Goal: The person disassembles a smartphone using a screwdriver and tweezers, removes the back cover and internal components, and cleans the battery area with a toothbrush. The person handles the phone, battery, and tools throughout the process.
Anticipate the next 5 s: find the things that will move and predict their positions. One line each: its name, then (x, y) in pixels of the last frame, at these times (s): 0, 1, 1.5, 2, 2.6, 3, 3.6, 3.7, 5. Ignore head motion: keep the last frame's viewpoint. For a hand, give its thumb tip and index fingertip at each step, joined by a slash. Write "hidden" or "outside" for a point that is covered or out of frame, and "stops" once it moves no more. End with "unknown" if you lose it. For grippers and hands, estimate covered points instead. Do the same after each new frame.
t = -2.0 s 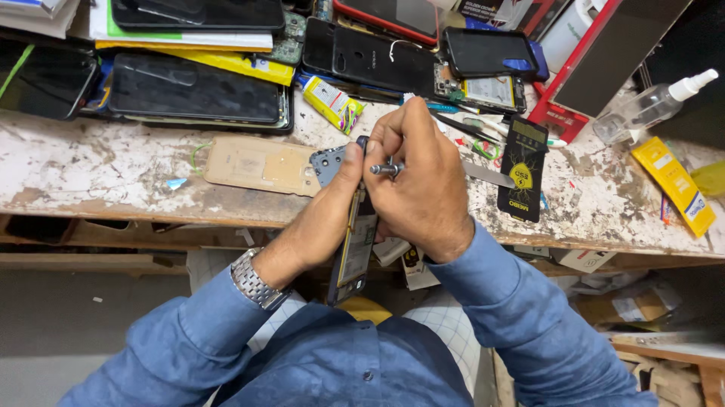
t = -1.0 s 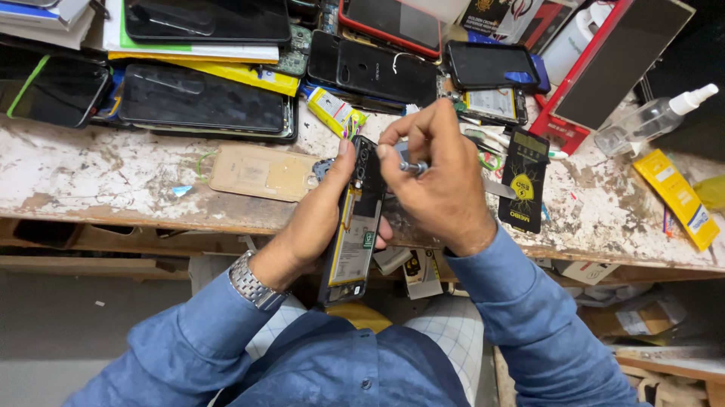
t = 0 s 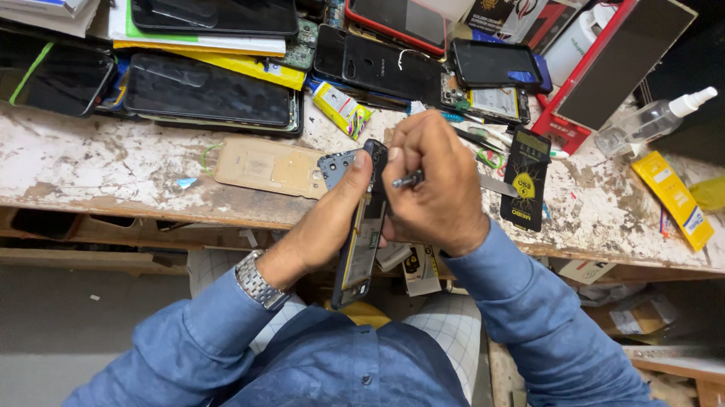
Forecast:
opened smartphone with exposed battery: (362, 226) (347, 214) (358, 219) (366, 222) (361, 222) (364, 223) (367, 220) (365, 220) (352, 216)
small silver screwdriver: (408, 180) (433, 170) (411, 178) (400, 187) (419, 183) (420, 178) (416, 186) (427, 180) (429, 172)
left hand: (355, 158)/(395, 193) (315, 138)/(390, 150) (336, 155)/(390, 170) (350, 168)/(389, 150) (338, 164)/(385, 148) (347, 168)/(388, 146) (347, 166)/(389, 147) (342, 165)/(386, 147) (317, 153)/(380, 153)
right hand: (392, 150)/(412, 154) (418, 153)/(432, 139) (397, 159)/(422, 141) (406, 164)/(418, 156) (401, 155)/(430, 158) (400, 155)/(432, 152) (413, 159)/(425, 161) (419, 152)/(435, 155) (417, 151)/(436, 145)

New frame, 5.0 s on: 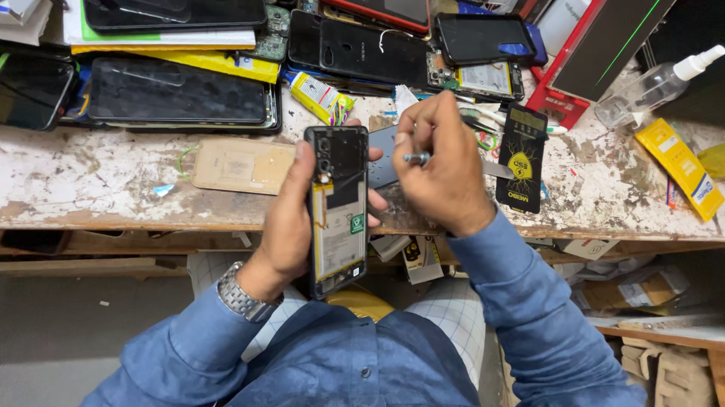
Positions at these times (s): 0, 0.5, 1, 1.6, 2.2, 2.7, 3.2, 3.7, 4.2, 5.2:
opened smartphone with exposed battery: (338, 210) (328, 202) (324, 202) (320, 208) (344, 202) (350, 220) (356, 217) (353, 214) (353, 225) (337, 185)
small silver screwdriver: (417, 158) (396, 149) (385, 100) (372, 99) stops
flat metal pry blade: (495, 170) (495, 170) hidden hidden (425, 155) (408, 223) (396, 190) (393, 189) (414, 229) (423, 182)
left hand: (295, 147)/(364, 142) (267, 127)/(371, 138) (266, 132)/(355, 129) (261, 129)/(355, 141) (315, 142)/(339, 125) (327, 151)/(351, 144) (332, 161)/(336, 143) (331, 178)/(325, 167) (333, 172)/(341, 154) (336, 124)/(336, 113)
right hand: (403, 137)/(422, 130) (395, 155)/(399, 131) (388, 103)/(395, 80) (446, 162)/(453, 149) (431, 161)/(438, 150) (394, 185)/(394, 174) (404, 188)/(406, 184) (403, 191)/(411, 189) (398, 189)/(400, 187) (381, 131)/(383, 129)

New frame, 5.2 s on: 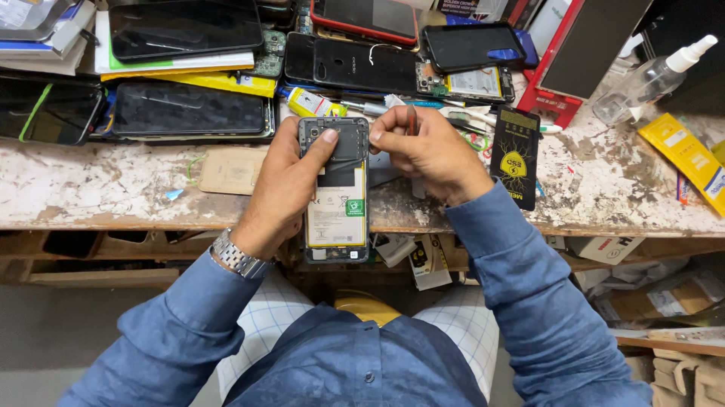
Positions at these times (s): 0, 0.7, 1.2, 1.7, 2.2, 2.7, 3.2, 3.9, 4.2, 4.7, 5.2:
opened smartphone with exposed battery: (335, 190) (338, 192) (332, 191) (334, 182) (363, 188) (307, 119) (280, 121) (287, 126) stops
flat metal pry blade: (417, 184) (376, 141) hidden hidden hidden hidden (392, 173) (385, 183) (384, 183) (424, 207) (426, 207)
small SIM card tray: hidden hidden (369, 130) (384, 152) (381, 151) (377, 151) stops
left hand: (331, 133)/(333, 124) (330, 132)/(329, 128) (323, 132)/(323, 121) (300, 130)/(310, 123) (391, 244)/(401, 254) (337, 140)/(322, 116) (318, 147)/(301, 111) (329, 156)/(305, 114) (334, 157)/(307, 114) (331, 161)/(300, 117) (337, 159)/(306, 125)
right hand: (375, 138)/(378, 136) (380, 137)/(369, 134) (383, 134)/(385, 132) (375, 160)/(386, 145) (437, 198)/(405, 194) (339, 196)/(367, 147) (396, 185)/(377, 153) (394, 191)/(392, 175) stops

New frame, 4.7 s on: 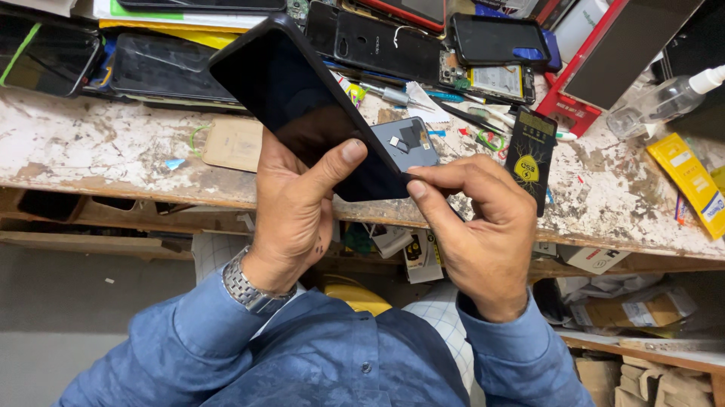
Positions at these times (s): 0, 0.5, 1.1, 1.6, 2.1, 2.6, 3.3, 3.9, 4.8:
opened smartphone with exposed battery: (309, 111) (310, 111) (308, 121) (304, 107) (320, 126) (321, 115) (341, 122) (375, 150) (397, 157)
flat metal pry blade: (451, 210) (454, 211) (405, 174) (424, 151) (436, 137) (499, 173) stops
left hand: (355, 151)/(325, 98) (362, 148)/(330, 107) (363, 155)/(326, 114) (336, 131)/(310, 78) (319, 110)/(322, 81) (346, 121)/(325, 88) (374, 136)/(351, 92) (403, 179)/(380, 112) (402, 194)/(359, 112)
right hand: (415, 186)/(417, 172) (416, 186)/(419, 171) (405, 182)/(413, 169) (429, 177)/(439, 161) (434, 141)/(438, 134) (398, 173)/(402, 134) (401, 175)/(418, 143) (444, 138)/(450, 113) (463, 176)/(474, 123)

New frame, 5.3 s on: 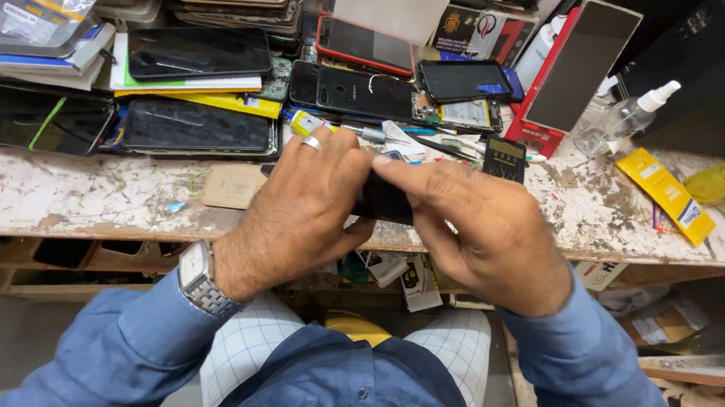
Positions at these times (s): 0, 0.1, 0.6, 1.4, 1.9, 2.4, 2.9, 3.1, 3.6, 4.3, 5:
opened smartphone with exposed battery: (383, 198) (384, 203) (329, 127) (307, 166) (314, 168) (324, 177) (333, 182) (332, 181) (335, 181) (337, 166) (353, 184)
left hand: (366, 219)/(366, 159) (359, 213)/(372, 171) (333, 153)/(309, 91) (299, 152)/(297, 131) (322, 160)/(309, 133) (337, 167)/(324, 144) (350, 180)/(335, 149) (347, 178)/(331, 147) (362, 191)/(339, 146) (369, 211)/(315, 132) (365, 216)/(326, 142)
right hand: (417, 203)/(387, 165) (408, 188)/(393, 163) (421, 196)/(427, 176) (361, 211)/(357, 173) (360, 196)/(357, 148) (367, 184)/(372, 140) (372, 164)/(381, 131) (372, 164)/(381, 122) (370, 155)/(386, 125) (386, 152)/(398, 113) (398, 173)/(414, 155)

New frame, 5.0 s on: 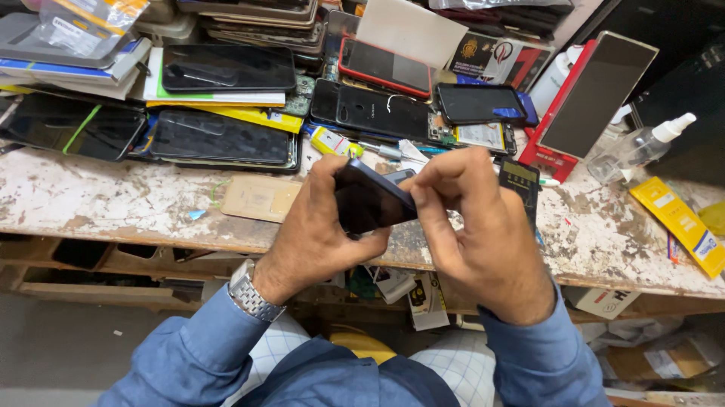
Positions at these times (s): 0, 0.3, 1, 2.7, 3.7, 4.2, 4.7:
opened smartphone with exposed battery: (372, 198) (327, 193) (281, 197) hidden (317, 197) (333, 203) (329, 201)
left hand: (381, 229)/(347, 156) (341, 205)/(329, 112) (220, 186)/(347, 139) unknown
right hand: (417, 188)/(433, 172) (441, 177)/(446, 160) (404, 213)/(410, 192) (380, 164)/(391, 140) (408, 182)/(426, 149) (347, 281)/(356, 252) (333, 281)/(333, 253)

